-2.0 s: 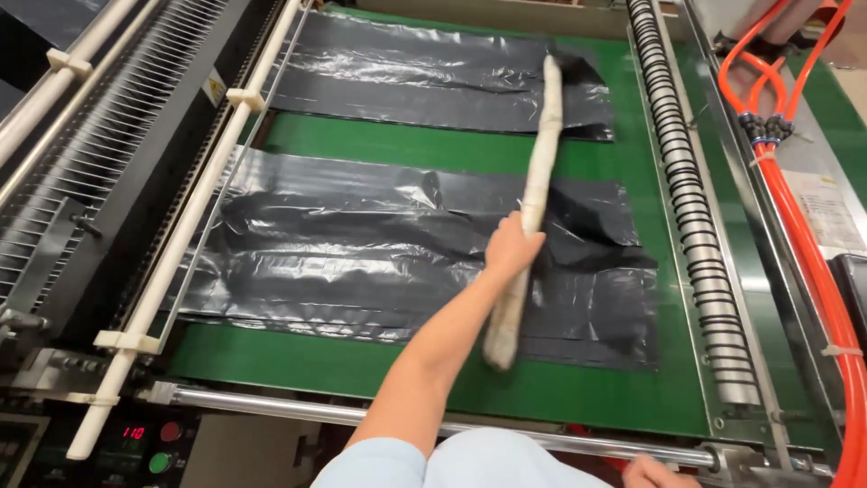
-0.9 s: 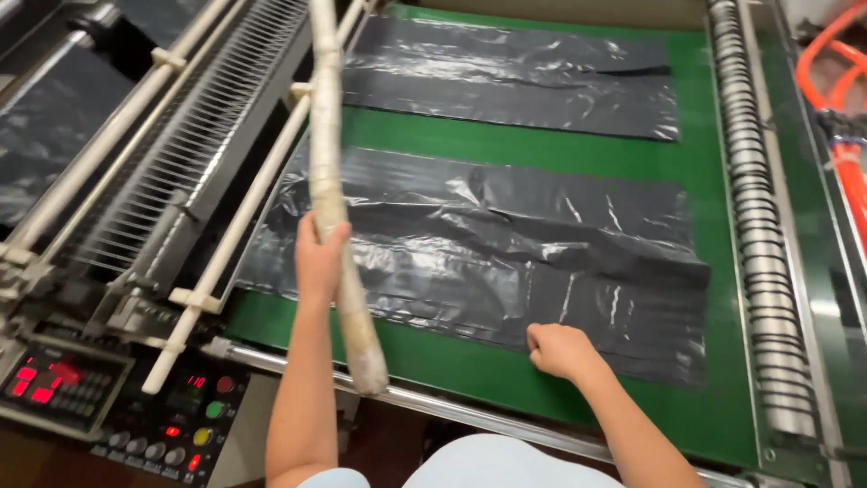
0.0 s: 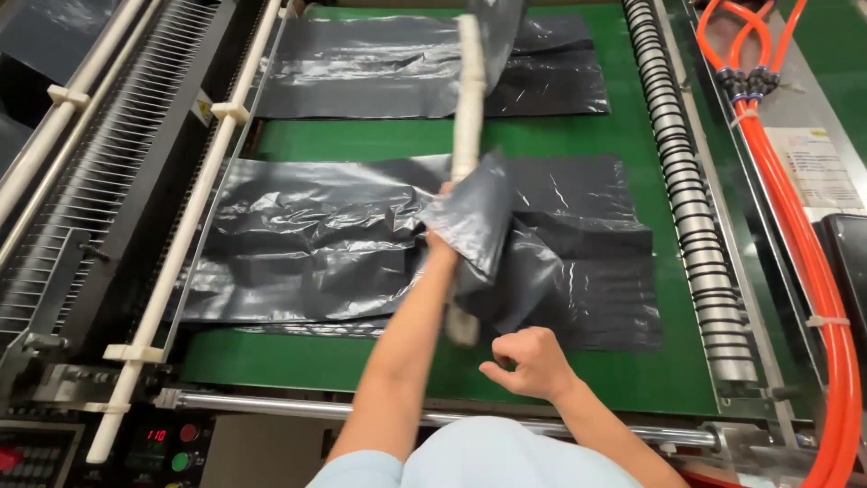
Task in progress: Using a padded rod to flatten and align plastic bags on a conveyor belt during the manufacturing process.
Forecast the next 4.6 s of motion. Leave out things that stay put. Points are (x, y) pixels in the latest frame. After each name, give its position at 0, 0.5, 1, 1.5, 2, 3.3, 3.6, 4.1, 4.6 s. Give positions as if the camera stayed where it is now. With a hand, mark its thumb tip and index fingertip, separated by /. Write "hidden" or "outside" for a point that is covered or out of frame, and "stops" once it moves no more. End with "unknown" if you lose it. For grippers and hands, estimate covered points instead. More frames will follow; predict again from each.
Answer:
long white padded rod: (465, 165) (528, 167) (301, 171) (246, 144) (514, 204) (416, 186) (507, 212) (316, 158) (223, 163)
left hand: (465, 203)/(454, 194) (539, 202)/(513, 180) (321, 233)/(289, 205) (281, 224)/(252, 205) (516, 239)/(499, 213) (430, 219)/(410, 196) (507, 250)/(491, 222) (323, 213)/(300, 185) (252, 208)/(212, 187)
right hand: (487, 363)/(512, 368) (522, 315)/(529, 312) (576, 229)/(585, 222) (633, 137)/(641, 111) (508, 288)/(512, 290) (510, 244)/(508, 248) (520, 258)/(523, 243) (504, 265)/(530, 239) (441, 312)/(443, 299)

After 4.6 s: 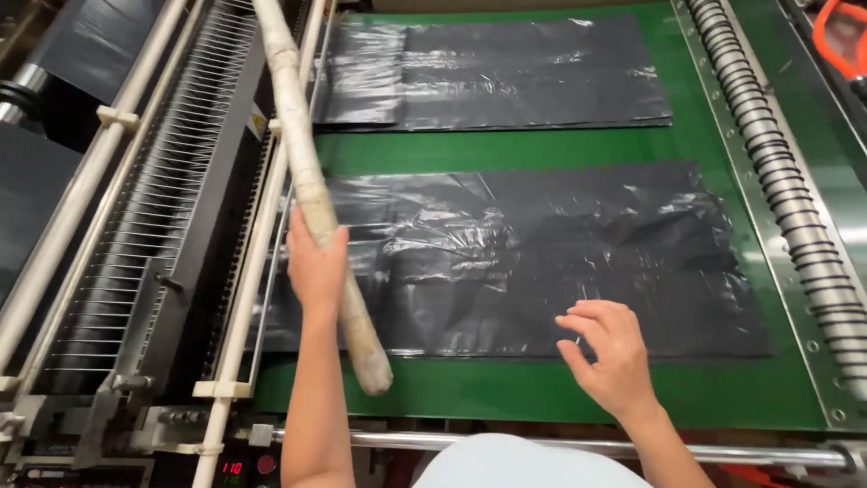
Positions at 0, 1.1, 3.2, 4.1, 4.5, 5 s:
long white padded rod: (309, 183) (436, 181) hidden (365, 198) (565, 229) (480, 202)
left hand: (341, 230)/(294, 208) (441, 243)/(407, 203) unknown
right hand: (562, 337)/(561, 323) (687, 222)/(693, 224) (601, 297)/(611, 300) (575, 302)/(585, 294) (654, 289)/(663, 303) (644, 255)/(645, 233)

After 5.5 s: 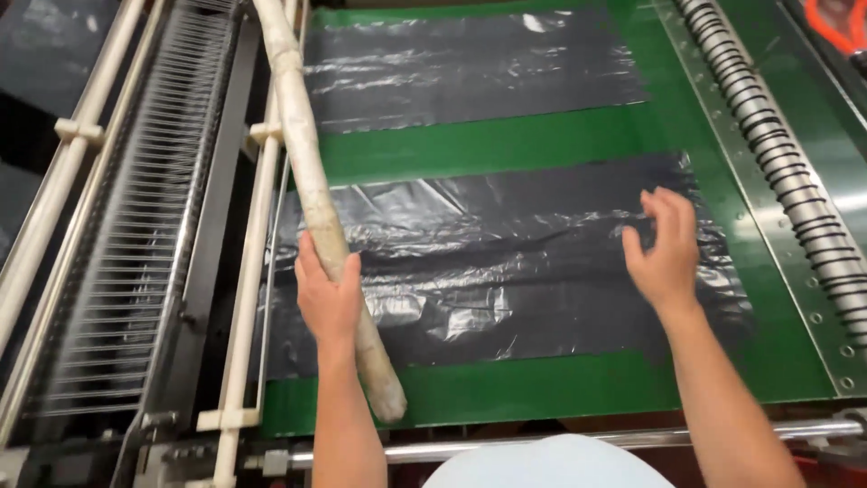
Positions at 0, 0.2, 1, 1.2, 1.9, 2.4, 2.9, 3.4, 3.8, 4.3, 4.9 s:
long white padded rod: (314, 201) (315, 208) (517, 189) (620, 199) (337, 198) (330, 196) (613, 211) (485, 185) (283, 198) (509, 194) (510, 179)
left hand: (357, 257)/(306, 232) (356, 258)/(305, 231) (528, 229)/(504, 202) (614, 244)/(595, 208) (370, 241)/(319, 205) (361, 234)/(315, 208) (617, 248)/(594, 212) (512, 226)/(469, 185) (325, 245)/(266, 211) (520, 225)/(492, 197) (523, 221)/(485, 187)
right hand: (630, 228)/(646, 199) (628, 288)/(635, 272) (705, 284)/(704, 295) (700, 283)/(705, 290) (612, 305)/(617, 280) (668, 312)/(669, 299) (722, 306)/(716, 320) (630, 276)/(647, 247) (652, 258)/(677, 219) (603, 340)/(605, 307) (622, 250)/(635, 225)

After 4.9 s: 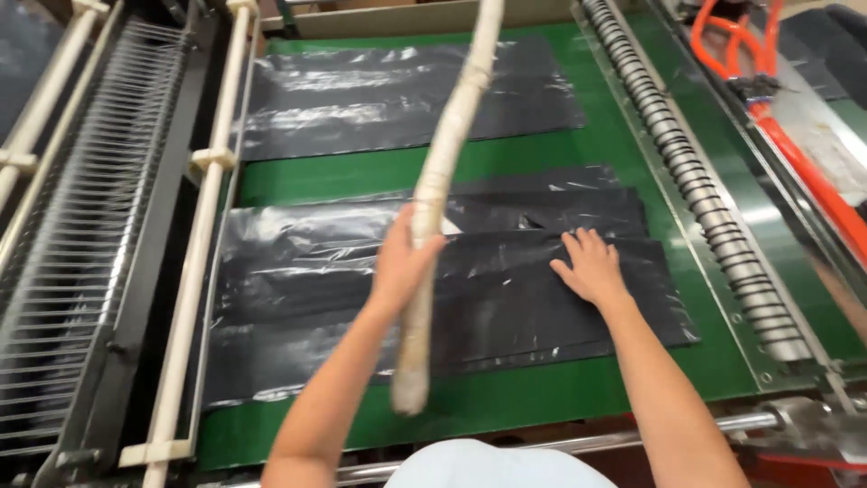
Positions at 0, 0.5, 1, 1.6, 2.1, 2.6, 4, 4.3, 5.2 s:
long white padded rod: (431, 197) (169, 235) (365, 199) (489, 212) (211, 209) (268, 215) (178, 237) (262, 219) (376, 214)
left hand: (443, 235)/(410, 205) (224, 281)/(162, 260) (382, 245)/(348, 222) (500, 243)/(469, 215) (262, 285)/(204, 257) (304, 264)/(258, 241) (238, 279)/(173, 263) (300, 260)/(252, 239) (397, 259)/(358, 221)
right hand: (552, 261)/(564, 237) (502, 327)/(502, 307) (532, 332)/(549, 298) (565, 250)/(587, 241) (546, 256)/(563, 219) (545, 316)/(547, 301) (499, 308)/(503, 293) (474, 348)/(469, 322) (526, 280)/(541, 242)

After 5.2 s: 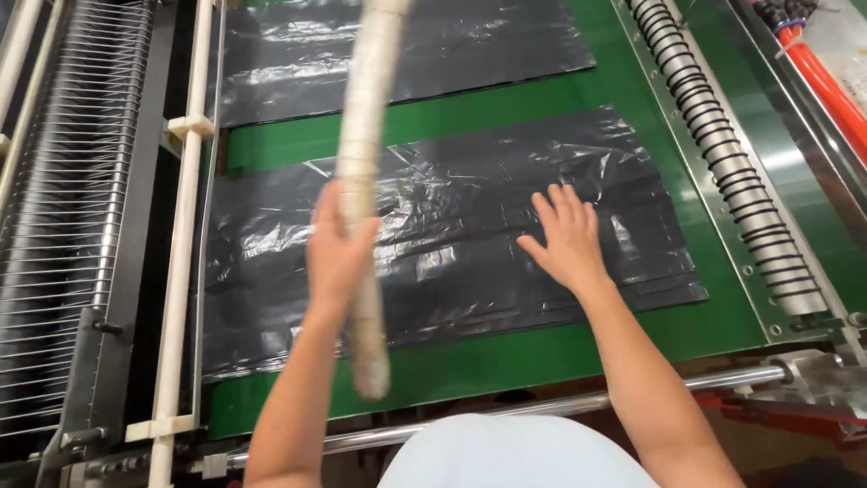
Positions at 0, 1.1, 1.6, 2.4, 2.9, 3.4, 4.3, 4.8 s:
long white padded rod: (356, 176) (498, 170) (397, 153) (301, 184) (540, 183) (383, 175) (446, 185) (503, 183)
left hand: (381, 223)/(339, 184) (506, 210)/(482, 180) (418, 209)/(375, 172) (339, 237)/(293, 211) (539, 232)/(520, 195) (402, 233)/(363, 197) (455, 226)/(434, 197) (502, 234)/(481, 194)
right hand: (523, 238)/(538, 197) (546, 224)/(561, 195) (550, 218)/(566, 183) (522, 269)/(524, 241) (679, 183)/(696, 183) (564, 233)/(574, 218) (520, 253)/(526, 232) (559, 238)/(574, 214)

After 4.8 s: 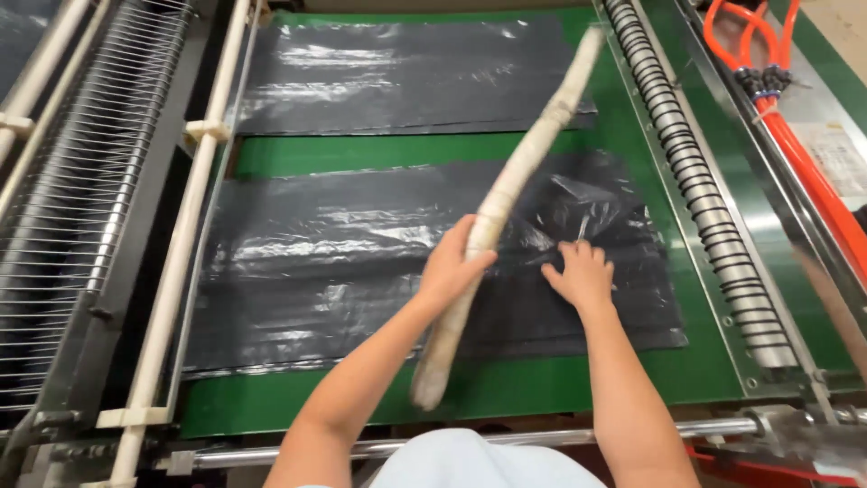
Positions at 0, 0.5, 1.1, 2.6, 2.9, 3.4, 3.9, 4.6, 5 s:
long white padded rod: (496, 206) (221, 191) (313, 195) (233, 209) (210, 196) (419, 190) (524, 198) (392, 196) (184, 201)
left hand: (491, 253)/(475, 215) (280, 255)/(222, 232) (337, 239)/(303, 214) (268, 240)/(211, 215) (257, 239)/(197, 216) (423, 229)/(402, 196) (520, 243)/(506, 205) (396, 249)/(369, 205) (237, 278)/(185, 253)
right hand: (547, 265)/(564, 244) (538, 268)/(551, 249) (521, 259)/(526, 252) (515, 259)/(510, 257) (512, 259)/(507, 250) (511, 281)/(522, 282) (549, 240)/(561, 263) (488, 329)/(492, 304) (492, 323)/(496, 308)

